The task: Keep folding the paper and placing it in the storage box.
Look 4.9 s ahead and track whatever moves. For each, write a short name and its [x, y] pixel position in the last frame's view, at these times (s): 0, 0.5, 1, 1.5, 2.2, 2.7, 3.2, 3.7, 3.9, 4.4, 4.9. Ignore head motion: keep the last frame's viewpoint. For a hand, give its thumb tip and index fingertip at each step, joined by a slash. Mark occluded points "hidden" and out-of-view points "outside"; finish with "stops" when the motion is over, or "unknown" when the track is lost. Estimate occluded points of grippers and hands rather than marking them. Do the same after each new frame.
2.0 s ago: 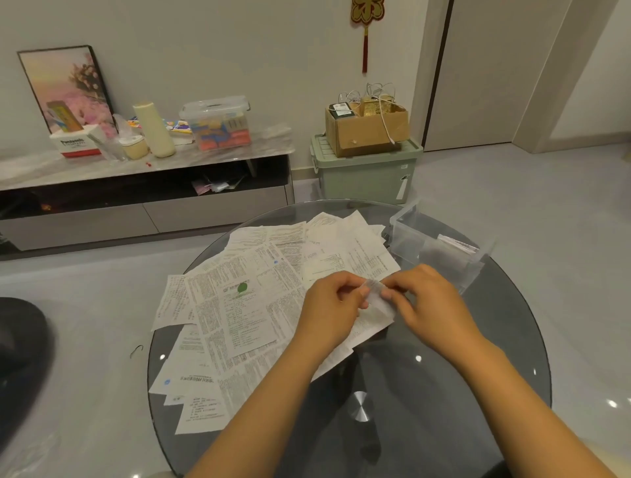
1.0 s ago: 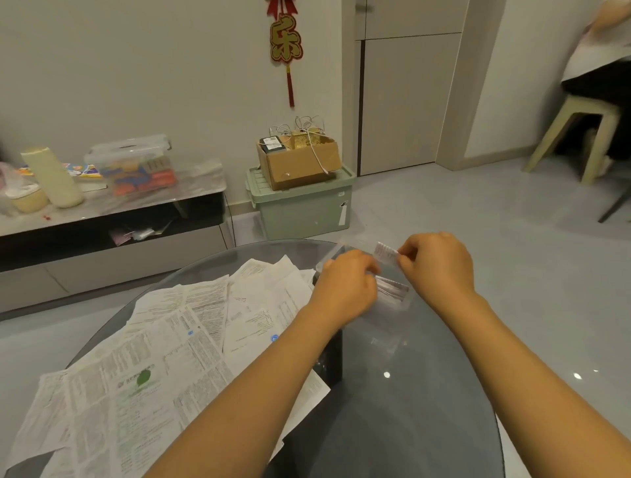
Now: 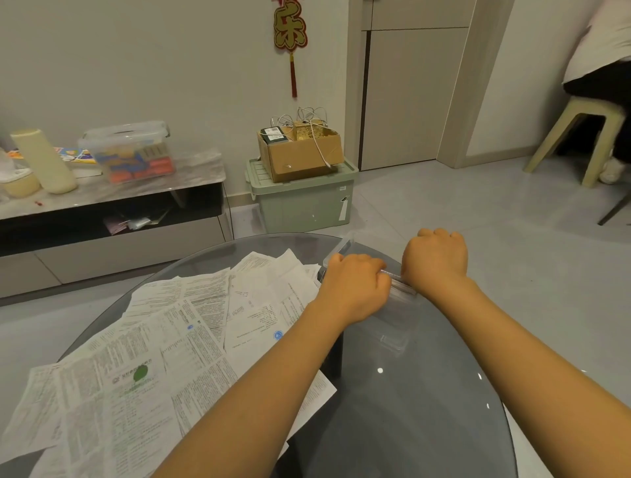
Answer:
small leaflet with green logo: [147, 410] [147, 410] [147, 410] [195, 399] [191, 424] [245, 410] [267, 439] [271, 444] [276, 449] [280, 459] [267, 440]
large leaflet with small blue mark: [187, 384] [187, 384] [187, 384] [231, 377] [221, 379] [207, 377] stops
left hand: [381, 269]/[383, 268] [317, 309]/[325, 290] [248, 417]/[246, 400] outside/[284, 400] [257, 439]/[264, 404] [248, 453]/[269, 394] [249, 410]/[259, 410] [268, 466]/[264, 397] outside/[268, 439] outside/[272, 441] [261, 434]/[257, 432]
right hand: [415, 256]/[411, 255] [337, 297]/[335, 294] [283, 393]/[279, 390] [291, 472]/[270, 420] [280, 451]/[271, 440] [278, 467]/[277, 444] [274, 462]/[286, 447] [271, 449]/[290, 447] [277, 456]/[295, 451] outside/[258, 443] [270, 436]/[270, 437]

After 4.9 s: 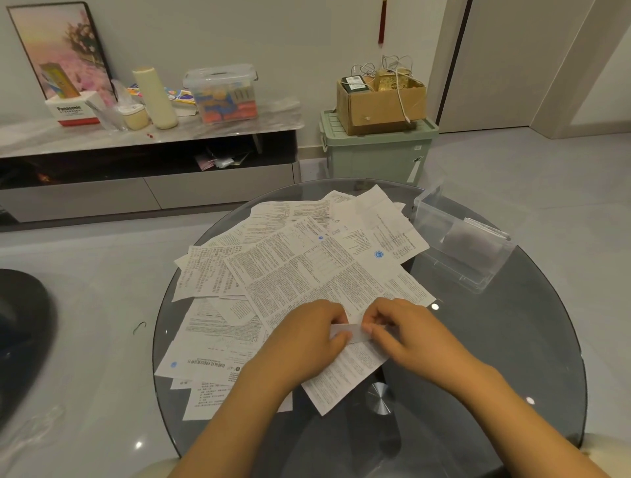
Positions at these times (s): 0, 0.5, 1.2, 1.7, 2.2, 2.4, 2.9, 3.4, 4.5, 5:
small leaflet with green logo: [353, 333] [349, 329] [360, 305] [438, 235] [497, 190] [491, 205] hidden hidden hidden hidden
large leaflet with small blue mark: [314, 286] [314, 286] [314, 286] [314, 286] [314, 286] [314, 286] [314, 286] [314, 286] [324, 276] [349, 305]
left hand: [353, 324]/[349, 323] [342, 328]/[341, 305] [352, 293]/[355, 287] [425, 222]/[441, 237] [484, 205]/[480, 215] [484, 211]/[473, 227] [484, 211]/[474, 227] [454, 216]/[460, 208] [360, 353]/[362, 313] [336, 307]/[347, 308]
right hand: [360, 326]/[361, 327] [358, 325]/[353, 312] [365, 317]/[360, 304] [450, 237]/[448, 241] [513, 187]/[507, 188] [512, 197]/[505, 197] [506, 207]/[505, 204] [463, 214]/[455, 204] [367, 346]/[359, 336] [387, 295]/[382, 293]

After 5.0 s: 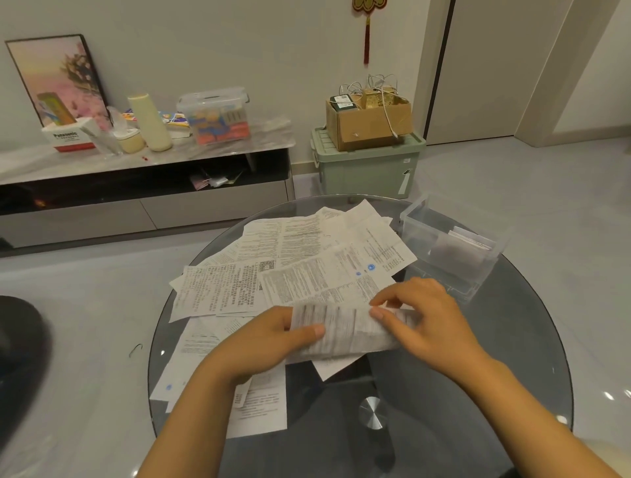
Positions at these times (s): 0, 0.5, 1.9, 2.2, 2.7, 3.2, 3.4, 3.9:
left hand: [327, 323]/[337, 323] [296, 281]/[306, 281] [343, 377]/[351, 322] [342, 361]/[350, 321] [340, 355]/[350, 332] [315, 314]/[313, 298] [317, 324]/[302, 277] [378, 367]/[368, 313]
right hand: [374, 310]/[371, 307] [376, 311]/[396, 255] [358, 366]/[343, 338] [357, 374]/[342, 341] [361, 346]/[353, 343] [371, 315]/[381, 270] [379, 327]/[380, 280] [384, 332]/[372, 320]

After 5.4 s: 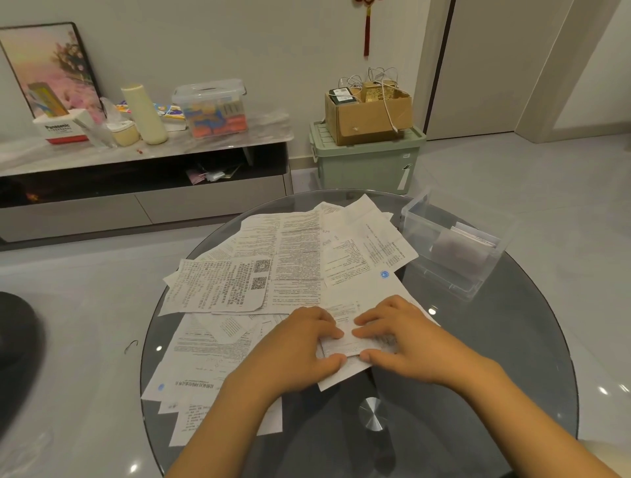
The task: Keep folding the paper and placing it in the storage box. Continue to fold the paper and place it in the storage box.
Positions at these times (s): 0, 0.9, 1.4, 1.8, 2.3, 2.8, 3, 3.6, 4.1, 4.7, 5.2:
large leaflet with small blue mark: [347, 333] [342, 309] [342, 310] [371, 310] [454, 253] [496, 192] [479, 207] [480, 226] [480, 220] hidden hidden
small leaflet with QR codes: [219, 286] [219, 286] [219, 286] [219, 286] [219, 286] [219, 286] [219, 286] [219, 286] [219, 286] [219, 286] [238, 299]
creased leaflet with dense text columns: [279, 252] [279, 252] [279, 252] [279, 252] [279, 252] [279, 252] [279, 252] [279, 252] [279, 252] [279, 252] [301, 261]
left hand: [350, 349]/[349, 322] [330, 301]/[329, 285] [345, 314]/[339, 288] [358, 298]/[363, 296] [435, 253]/[433, 252] [469, 211]/[474, 212] [478, 222]/[472, 232] [474, 222]/[473, 219] [462, 215]/[466, 202] [338, 299]/[334, 267] [318, 311]/[316, 289]
right hand: [355, 349]/[344, 322] [351, 301]/[362, 307] [343, 312]/[341, 287] [382, 299]/[369, 295] [472, 252]/[464, 256] [521, 191]/[509, 189] [508, 203]/[497, 200] [505, 210]/[499, 209] [478, 213]/[474, 205] [368, 297]/[365, 274] [346, 313]/[340, 280]

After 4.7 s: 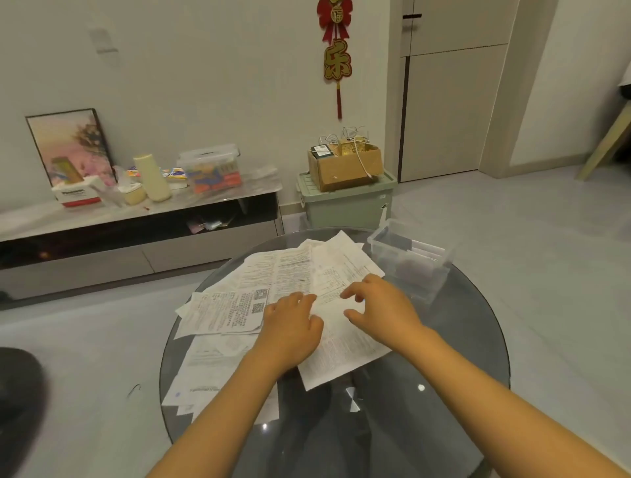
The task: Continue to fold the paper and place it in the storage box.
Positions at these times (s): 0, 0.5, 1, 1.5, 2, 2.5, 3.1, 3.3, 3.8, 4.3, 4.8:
small leaflet with QR codes: [224, 311] [238, 324] [254, 337] [314, 338] [331, 319] [332, 331] [338, 327] [332, 327] [335, 326] [341, 346] [327, 330]
creased leaflet with dense text columns: [276, 276] [290, 287] [302, 297] [299, 289] stops
left hand: [317, 308]/[315, 286] [305, 324]/[303, 307] [305, 341]/[311, 305] [314, 335]/[319, 339] [310, 313]/[314, 319] [316, 327]/[306, 283] [329, 333]/[333, 323] [319, 314]/[327, 319] [315, 318]/[319, 306] [349, 363]/[342, 327] [327, 323]/[327, 306]
right hand: [340, 304]/[338, 289] [326, 322]/[321, 297] [345, 315]/[337, 312] [336, 332]/[332, 312] [342, 305]/[352, 307] [349, 322]/[340, 285] [347, 310]/[352, 294] [330, 306]/[332, 294] [345, 317]/[336, 300] [342, 331]/[346, 323] [333, 309]/[331, 309]

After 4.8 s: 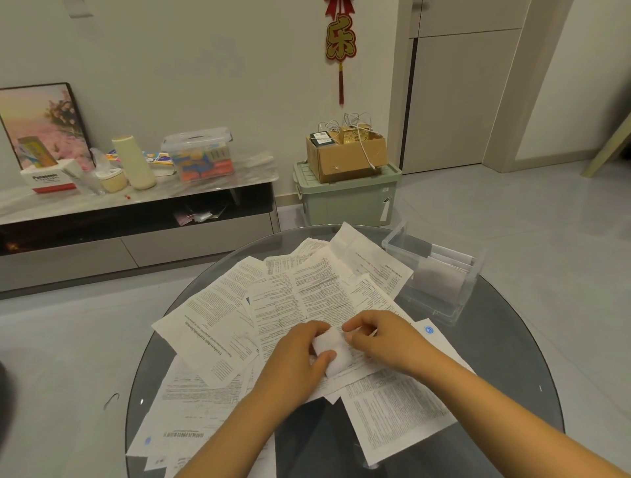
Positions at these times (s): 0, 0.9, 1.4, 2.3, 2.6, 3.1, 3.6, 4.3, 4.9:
small leaflet with QR codes: [333, 350] [346, 327] [387, 276] [457, 239] [455, 249] [458, 257] [461, 254] hidden hidden
left hand: [336, 346]/[335, 324] [340, 315]/[342, 311] [376, 260]/[386, 261] [453, 254]/[454, 240] [452, 253]/[451, 249] [456, 255]/[463, 239] [454, 250]/[458, 236] [367, 370]/[352, 318] [334, 370]/[340, 347]
right hand: [343, 330]/[340, 328] [350, 322]/[342, 321] [397, 265]/[389, 265] [473, 238]/[469, 235] [472, 242]/[466, 241] [475, 243]/[469, 247] [479, 241]/[470, 240] [396, 322]/[390, 308] [360, 349]/[355, 348]

